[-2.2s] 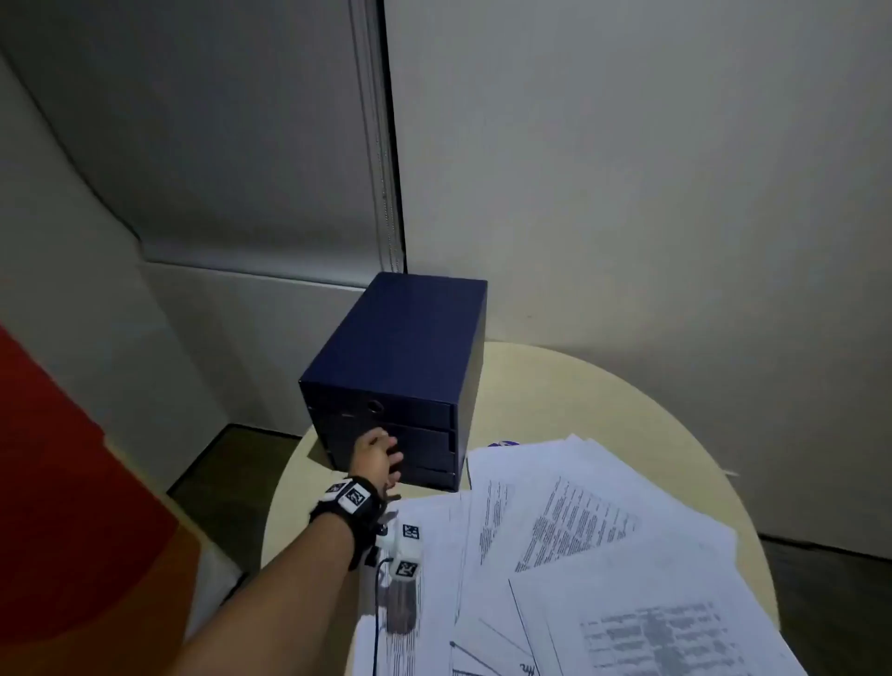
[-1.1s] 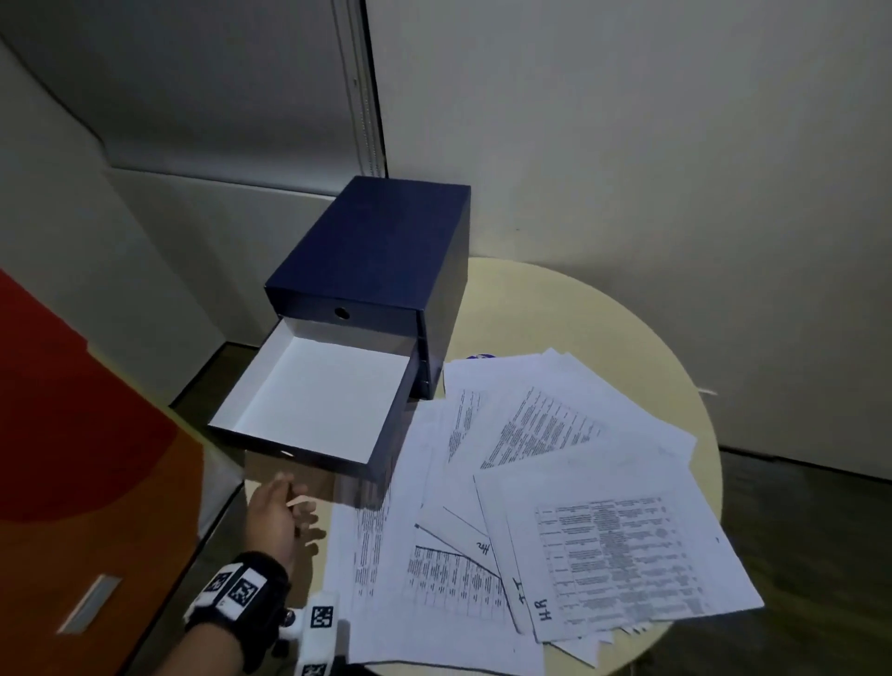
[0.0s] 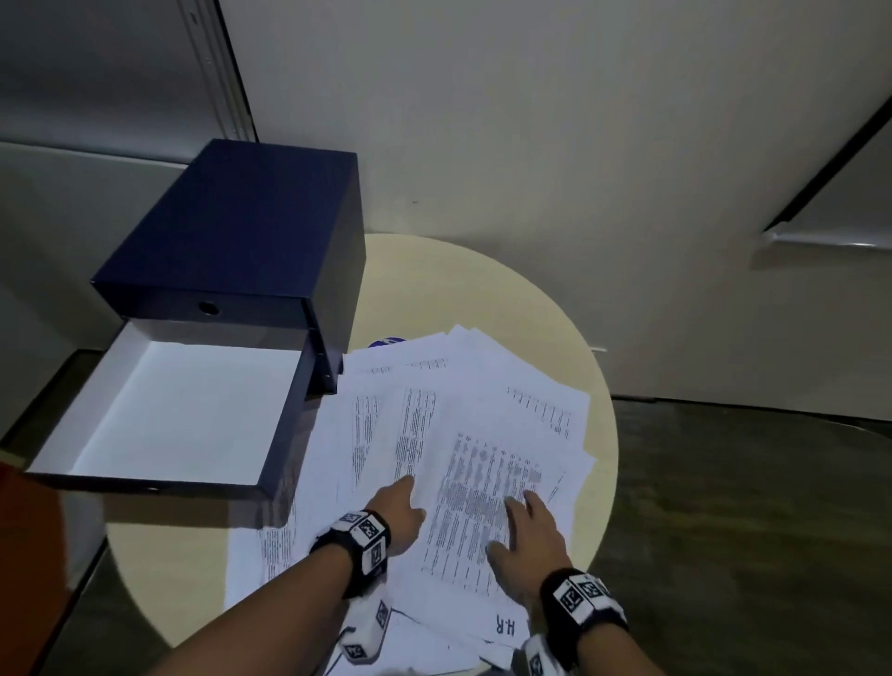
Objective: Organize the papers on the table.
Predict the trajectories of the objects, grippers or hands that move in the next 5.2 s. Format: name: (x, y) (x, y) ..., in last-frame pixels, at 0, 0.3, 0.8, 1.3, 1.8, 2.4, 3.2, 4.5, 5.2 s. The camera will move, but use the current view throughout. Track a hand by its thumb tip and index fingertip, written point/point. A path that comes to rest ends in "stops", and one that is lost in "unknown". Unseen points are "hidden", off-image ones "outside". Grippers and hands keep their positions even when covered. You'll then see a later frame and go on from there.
stack of printed papers: (453, 488) (466, 479) (446, 496) (442, 500) (446, 503) (423, 515) (422, 518) (428, 511) (422, 518)
left hand: (423, 505)/(418, 489) (424, 478)/(409, 468) (370, 501)/(352, 503) (299, 419)/(326, 380) (369, 508)/(378, 485) (300, 525)/(264, 516) (315, 478)/(330, 430) (363, 495)/(366, 496) (327, 498)/(326, 498)
right hand: (491, 535)/(513, 493) (513, 499)/(555, 477) (521, 530)/(542, 514) (520, 525)/(547, 512) (527, 489)/(514, 505) (510, 534)/(514, 538) (509, 529)/(524, 523) (503, 508)/(529, 521) (517, 534)/(544, 522)

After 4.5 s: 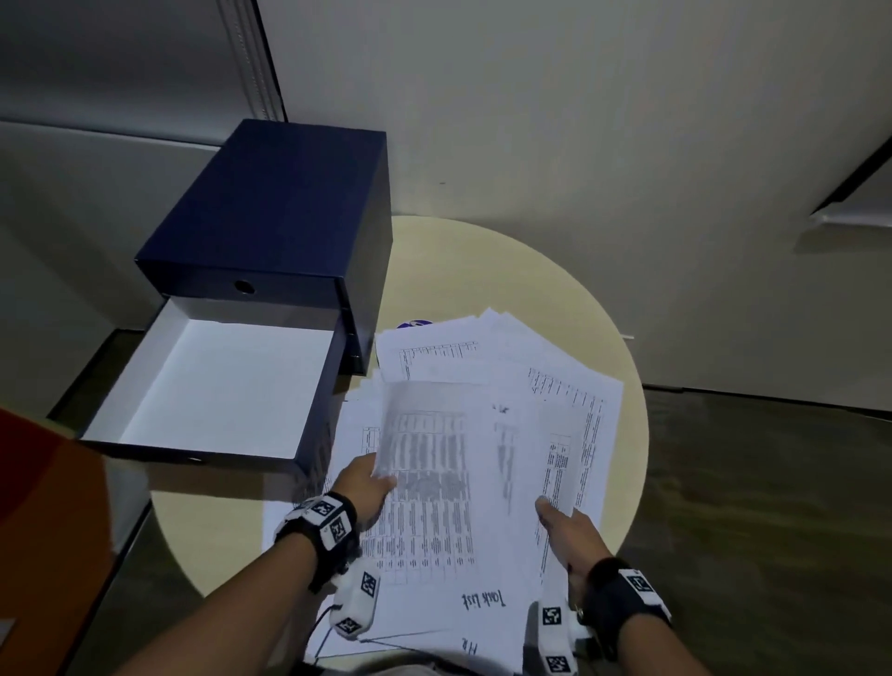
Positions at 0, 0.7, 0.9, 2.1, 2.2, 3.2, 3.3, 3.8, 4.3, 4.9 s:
stack of printed papers: (467, 488) (468, 492) (472, 488) (469, 485) (470, 485) (484, 483) (483, 476) (468, 468) (439, 486) (435, 481)
left hand: (393, 473)/(396, 474) (359, 475)/(357, 474) (358, 457)/(358, 471) (311, 490)/(260, 502) (309, 497)/(301, 501) (414, 435)/(419, 409) (400, 397)/(411, 375) (418, 449)/(399, 418) (349, 502)/(336, 511) (345, 505)/(333, 501)
right hand: (532, 491)/(556, 505) (545, 518)/(572, 507) (544, 520)/(564, 514) (526, 517)/(546, 514) (530, 521)/(538, 515) (527, 521)/(533, 513) (530, 521)/(535, 517) (532, 504)/(526, 491) (519, 501)/(528, 489) (525, 501)/(544, 498)

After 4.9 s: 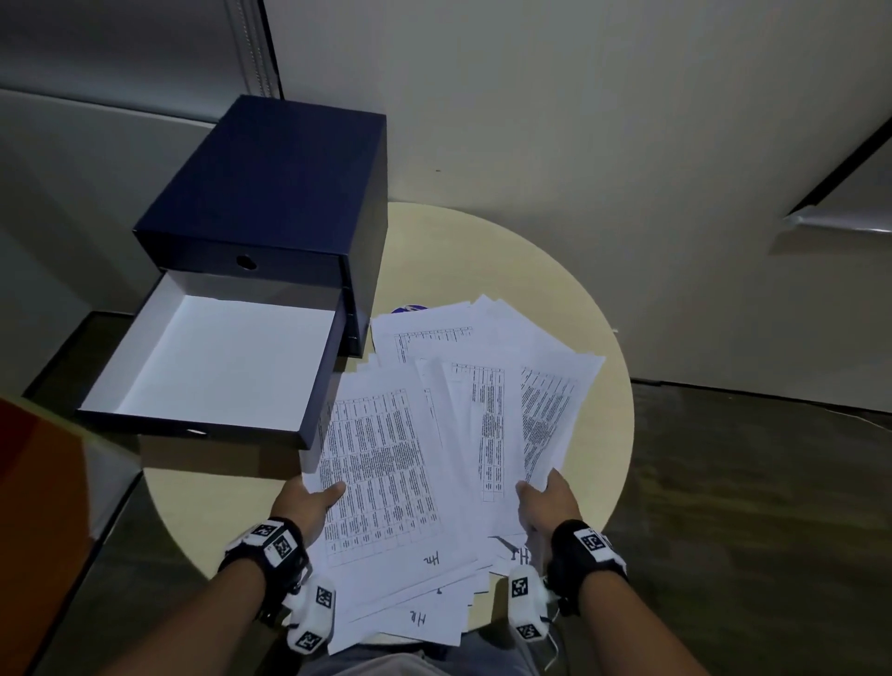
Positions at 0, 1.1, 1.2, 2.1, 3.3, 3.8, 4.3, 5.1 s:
stack of printed papers: (432, 460) (414, 459) (422, 457) (431, 445) (483, 351) (534, 411) (515, 453) (489, 461)
left hand: (344, 482)/(331, 478) (352, 489)/(331, 477) (342, 491)/(329, 478) (330, 502)/(330, 485) (393, 398)/(386, 396) (432, 423)/(445, 420) (385, 451)/(362, 442) (362, 373)/(358, 373)
right hand: (519, 479)/(535, 477) (500, 463)/(497, 481) (540, 451)/(534, 453) (524, 412)/(526, 401) (528, 409)/(541, 428) (527, 436)/(536, 462) (556, 479)/(568, 488) (545, 497)/(564, 496)

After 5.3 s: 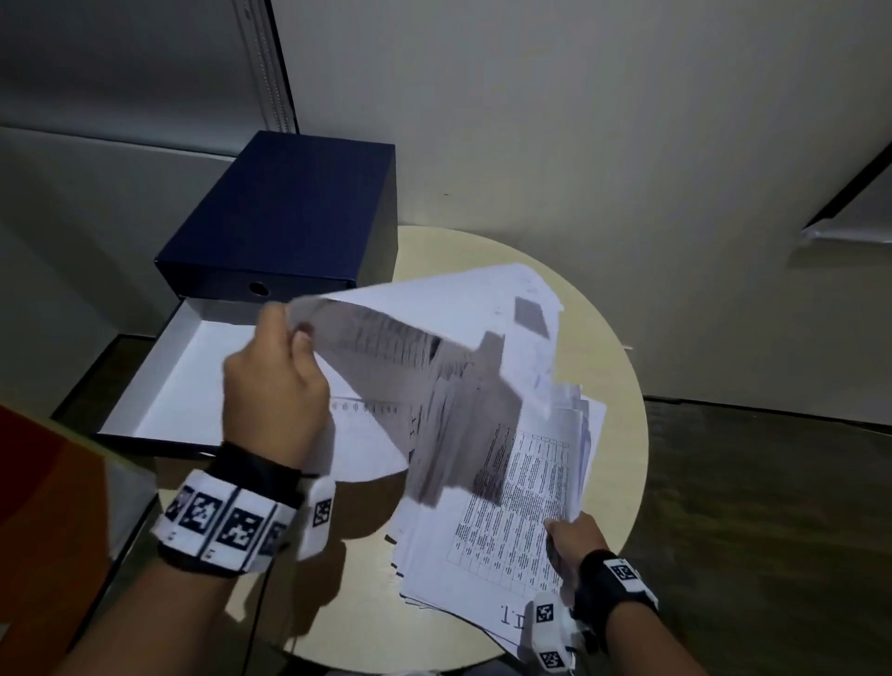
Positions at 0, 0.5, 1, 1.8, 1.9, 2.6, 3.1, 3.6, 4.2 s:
stack of printed papers: (488, 467) (474, 475) (482, 507) (466, 433) (466, 440) (501, 511) (445, 504) (441, 511) (452, 497)
left hand: (298, 330)/(298, 335) (377, 462)/(384, 454) (406, 539)/(402, 492) (337, 366)/(339, 357) (362, 384)/(366, 359) (439, 501)/(432, 478) (374, 507)/(368, 488) (346, 533)/(341, 515) (370, 521)/(361, 505)
right hand: (555, 523)/(567, 524) (552, 529)/(554, 535) (517, 523)/(569, 518) (530, 533)/(547, 531) (524, 520)/(549, 525) (540, 537)/(544, 507) (485, 515)/(485, 495) (540, 511)/(548, 514) (681, 446)/(698, 450)

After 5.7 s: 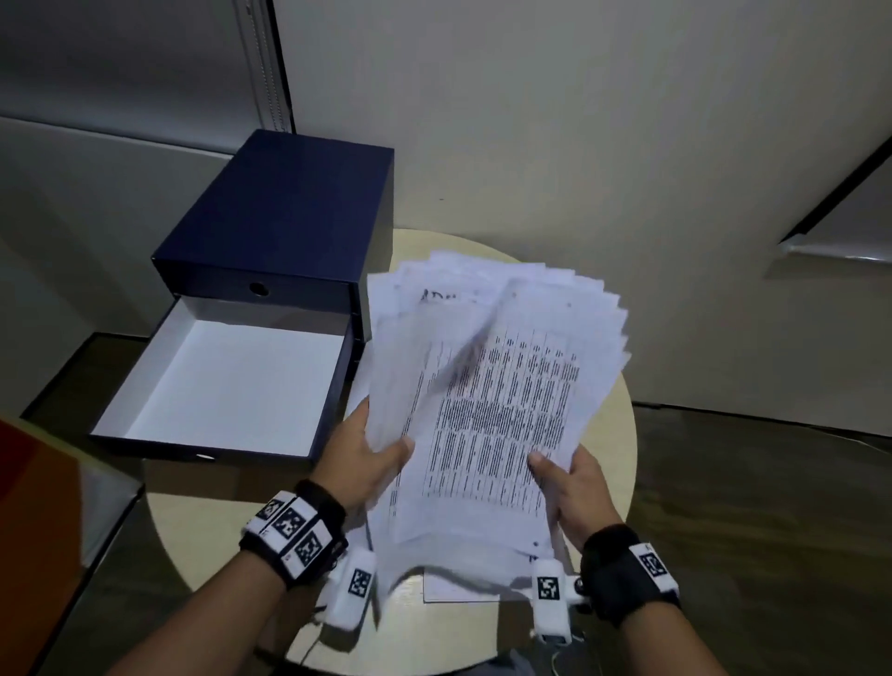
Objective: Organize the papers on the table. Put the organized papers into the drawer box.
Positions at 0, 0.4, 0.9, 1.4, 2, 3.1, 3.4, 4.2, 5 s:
stack of printed papers: (491, 411) (516, 431) (582, 472) (554, 504) (538, 502) (490, 480) (468, 469) (479, 507) (491, 380)
left hand: (414, 441)/(402, 404) (434, 455)/(425, 427) (428, 458)/(413, 433) (401, 484)/(403, 472) (389, 463)/(356, 441) (365, 354)/(366, 343) (390, 404)/(394, 387) (399, 455)/(398, 461) (429, 384)/(426, 371)
right hand: (528, 453)/(534, 434) (520, 474)/(529, 469) (612, 512)/(612, 515) (590, 537)/(596, 547) (559, 535)/(565, 550) (553, 527)/(556, 535) (539, 528)/(532, 531) (527, 558)/(528, 526) (559, 445)/(554, 425)

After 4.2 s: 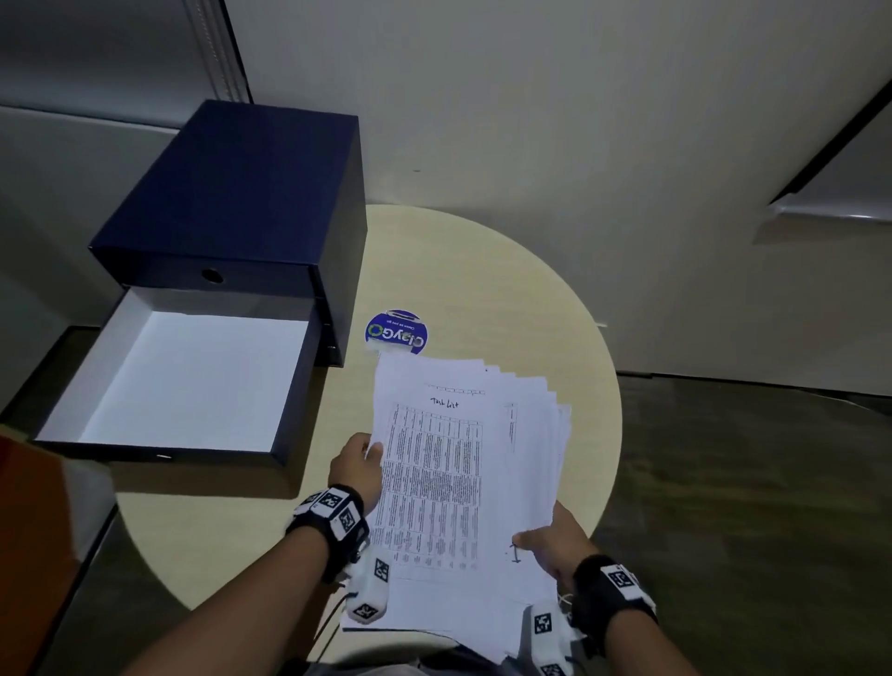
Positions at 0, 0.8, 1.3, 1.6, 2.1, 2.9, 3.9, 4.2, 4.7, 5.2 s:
stack of printed papers: (460, 491) (464, 362) (473, 370) (470, 383) (476, 381) (475, 380) (477, 364) (476, 399) (475, 378) (477, 368)
left hand: (375, 443)/(376, 448) (397, 371)/(394, 356) (390, 392)/(375, 342) (377, 386)/(368, 340) (401, 370)/(400, 345) (399, 381)/(393, 344) (401, 346)/(390, 321) (397, 336)/(403, 329) (397, 391)/(387, 343) (402, 355)/(399, 331)
right hand: (509, 540)/(511, 506) (536, 426)/(531, 407) (524, 423)/(530, 390) (525, 429)/(534, 391) (531, 388)/(527, 395) (524, 405)/(548, 361) (554, 373)/(566, 347) (560, 377)/(562, 356) (535, 411)/(576, 355) (533, 383)/(545, 350)

